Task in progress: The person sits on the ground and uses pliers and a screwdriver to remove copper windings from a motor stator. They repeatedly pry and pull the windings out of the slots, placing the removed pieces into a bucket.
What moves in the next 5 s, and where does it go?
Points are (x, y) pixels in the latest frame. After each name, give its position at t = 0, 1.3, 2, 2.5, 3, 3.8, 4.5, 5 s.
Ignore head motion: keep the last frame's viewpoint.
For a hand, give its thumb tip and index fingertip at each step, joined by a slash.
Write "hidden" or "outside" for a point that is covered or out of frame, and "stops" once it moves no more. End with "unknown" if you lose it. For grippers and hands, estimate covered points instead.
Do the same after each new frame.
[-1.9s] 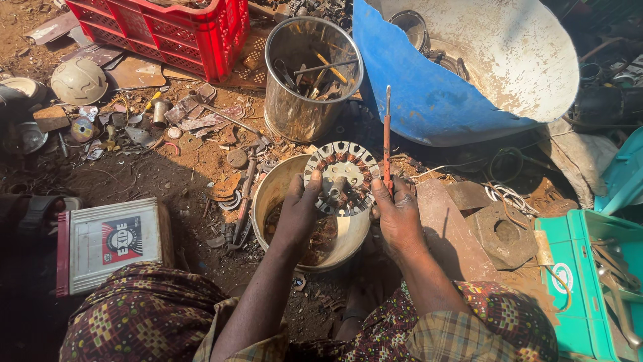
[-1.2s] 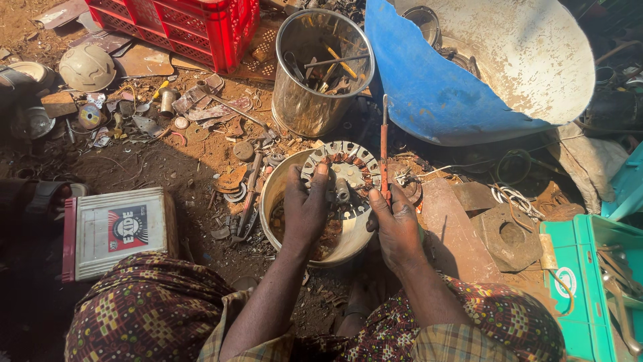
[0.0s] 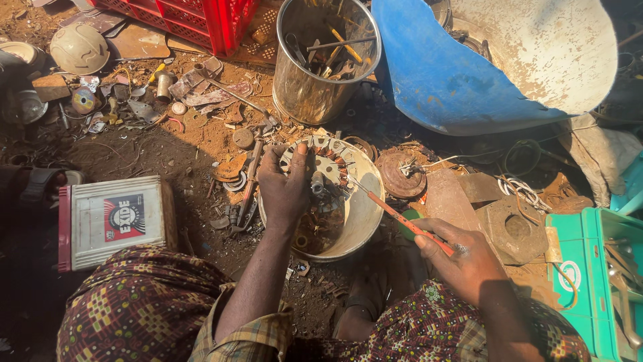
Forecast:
red-handled screwdriver: (400, 217) (385, 212) (379, 217) (368, 214) (378, 216) (387, 217) (390, 216) (395, 214)
left hand: (304, 148)/(297, 153) (303, 146)/(295, 144) (306, 149)/(294, 148) (306, 148)/(296, 148) (304, 148)/(295, 148) (305, 150)/(301, 152) (316, 155)/(310, 156) (319, 156)/(310, 154)
right hand: (419, 243)/(415, 228) (404, 229)/(396, 220) (402, 227)/(392, 244) (385, 239)/(385, 225) (403, 240)/(391, 247) (416, 237)/(403, 242) (421, 234)/(412, 239) (418, 235)/(420, 225)

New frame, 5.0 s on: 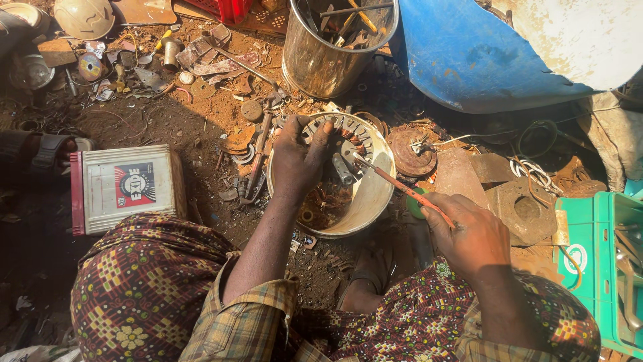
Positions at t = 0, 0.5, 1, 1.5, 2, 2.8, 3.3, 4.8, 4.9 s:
round motor stator with copper windings: (338, 148) (342, 147) (356, 147) (368, 152) (374, 153) (360, 161) (349, 151) (332, 133) (334, 135)
red-handled screwdriver: (406, 190) (406, 158) (395, 126) (411, 130) (413, 132) (371, 156) (412, 132) (382, 197) (388, 193)
left hand: (330, 127)/(320, 125) (324, 120)/(319, 123) (333, 121)/(331, 126) (330, 122)/(342, 123) (358, 133)/(350, 125) (339, 143)/(358, 146) (317, 133)/(353, 148) (327, 147)/(303, 101) (331, 148)/(305, 100)
right hand: (429, 212)/(431, 202) (406, 196)/(406, 191) (388, 177)/(386, 168) (394, 175)/(395, 166) (395, 176)/(396, 168) (380, 182)/(386, 167) (397, 173)/(402, 156) (398, 226)/(392, 223) (403, 222)/(399, 218)

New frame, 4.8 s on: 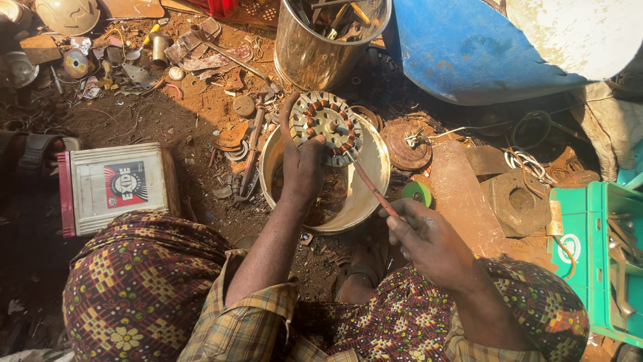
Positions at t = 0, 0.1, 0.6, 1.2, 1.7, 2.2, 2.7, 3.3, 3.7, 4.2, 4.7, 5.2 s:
round motor stator with copper windings: (325, 129) (327, 130) (321, 129) (314, 135) (334, 151) (317, 132) (321, 136) (323, 126) (306, 128) (333, 134) (343, 144) (339, 145)
red-handled screwdriver: (376, 192) (382, 188) (388, 163) (348, 183) (357, 166) (357, 179) (385, 203) (370, 194) (349, 187) (420, 160) (377, 131) (386, 144)
left hand: (320, 143)/(295, 96) (324, 144)/(297, 96) (324, 136)/(287, 93) (304, 136)/(286, 99) (312, 137)/(292, 110) (314, 136)/(288, 93) (294, 140)/(306, 136) (296, 137)/(296, 111) (286, 137)/(272, 100) (330, 156)/(305, 98) (354, 168)/(327, 114) (349, 164)/(328, 107)
right hand: (392, 221)/(386, 218) (398, 217)/(394, 212) (417, 186)/(405, 166) (358, 211)/(360, 219) (349, 192)/(348, 199) (369, 212)/(368, 222) (406, 229)/(405, 222) (382, 221)/(382, 217) (353, 217)/(349, 231) (400, 178)/(397, 190) (364, 159)/(372, 169) (366, 157)/(365, 172)

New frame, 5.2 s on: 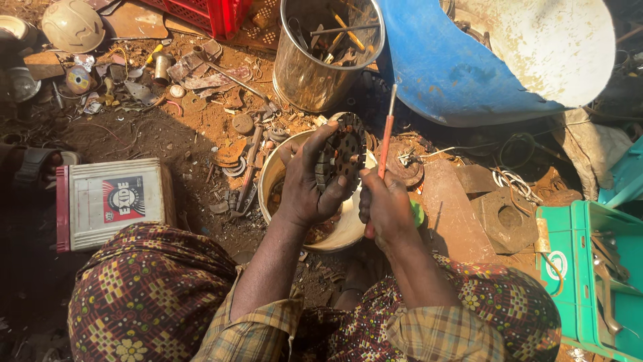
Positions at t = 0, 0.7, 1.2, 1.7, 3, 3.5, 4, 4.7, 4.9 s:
round motor stator with copper windings: (340, 156) (337, 160) (302, 136) (318, 143) (331, 147) (323, 148) (318, 131) (296, 143) (304, 150)
red-handled screwdriver: (384, 156) (403, 126) (377, 177) (387, 191) (395, 189) (392, 168) (397, 143) (349, 188) (353, 196)
left hand: (350, 174)/(331, 120) (341, 172)/(332, 118) (272, 133)/(284, 94) (289, 134)/(308, 133) (326, 162)/(319, 132) (314, 153)/(300, 109) (303, 139)/(314, 131) (278, 137)/(285, 119) (277, 146)/(300, 139)
right hand: (364, 168)/(364, 182) (390, 162)/(395, 173) (389, 208)/(383, 184) (419, 228)/(409, 193) (409, 217)/(413, 214) (436, 183)/(431, 175) (427, 169)/(433, 156) (350, 195)/(354, 207) (350, 205)/(356, 212)

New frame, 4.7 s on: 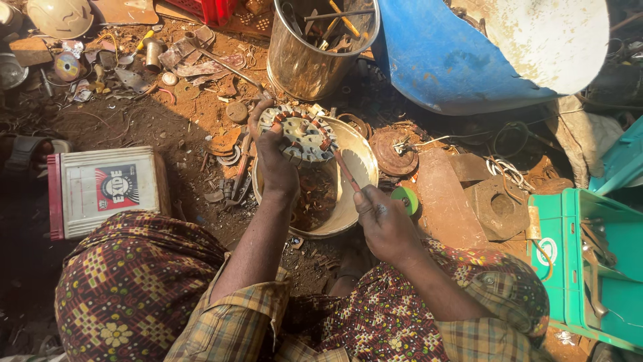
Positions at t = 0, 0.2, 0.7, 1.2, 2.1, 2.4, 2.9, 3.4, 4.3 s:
round motor stator with copper windings: (297, 134) (305, 141) (323, 146) (349, 158) (348, 161) (319, 159) (315, 156) (317, 156) (315, 151)
red-handled screwdriver: (351, 179) (354, 187) (407, 155) (387, 181) (389, 180) (358, 176) (385, 216) (375, 225) (357, 207)
left hand: (280, 128)/(286, 109) (278, 136)/(302, 129) (307, 154)/(295, 117) (334, 164)/(331, 120) (326, 159)/(341, 155) (302, 156)/(309, 153) (305, 149)/(298, 143) (311, 149)/(310, 146) (306, 148)/(300, 140)
right hand: (352, 185)/(356, 197) (352, 195)/(358, 202) (399, 186)/(394, 191) (393, 179)/(384, 186) (372, 183)/(373, 181) (359, 202)/(359, 183) (404, 242)/(397, 219) (377, 237)/(375, 214) (369, 228)/(361, 211)

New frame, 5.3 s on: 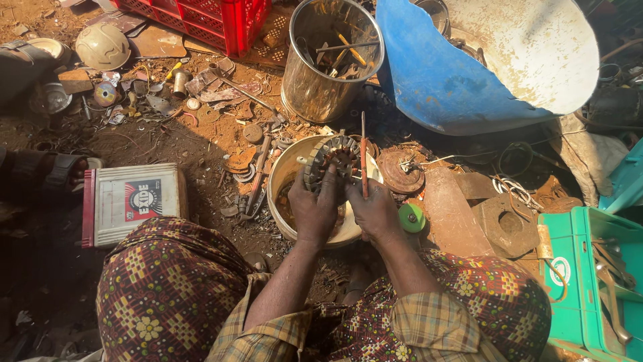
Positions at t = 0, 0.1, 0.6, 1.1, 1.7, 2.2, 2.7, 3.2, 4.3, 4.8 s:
round motor stator with copper windings: (334, 167) (336, 165) (314, 158) (323, 160) (328, 152) (345, 157) (339, 155) (340, 155) (352, 152) (351, 152)
red-handled screwdriver: (364, 161) (369, 162) (357, 181) (356, 208) (351, 219) (378, 168) (373, 163) (362, 160) (376, 165) (378, 162)
left hand: (334, 169)/(327, 164) (337, 169)/(329, 166) (308, 152)/(305, 151) (316, 156)/(310, 157) (325, 157)/(318, 157) (343, 165)/(336, 160) (341, 159)/(334, 159) (347, 164)/(337, 157) (356, 160)/(345, 153) (349, 158)/(338, 155)
right hand: (349, 188)/(356, 202) (349, 184)/(356, 199) (362, 204)/(367, 207) (371, 226)/(363, 222) (357, 228)/(353, 245) (367, 179)/(363, 195) (357, 177)/(353, 186) (351, 187)/(360, 202) (364, 182)/(366, 193) (355, 187)/(371, 182)

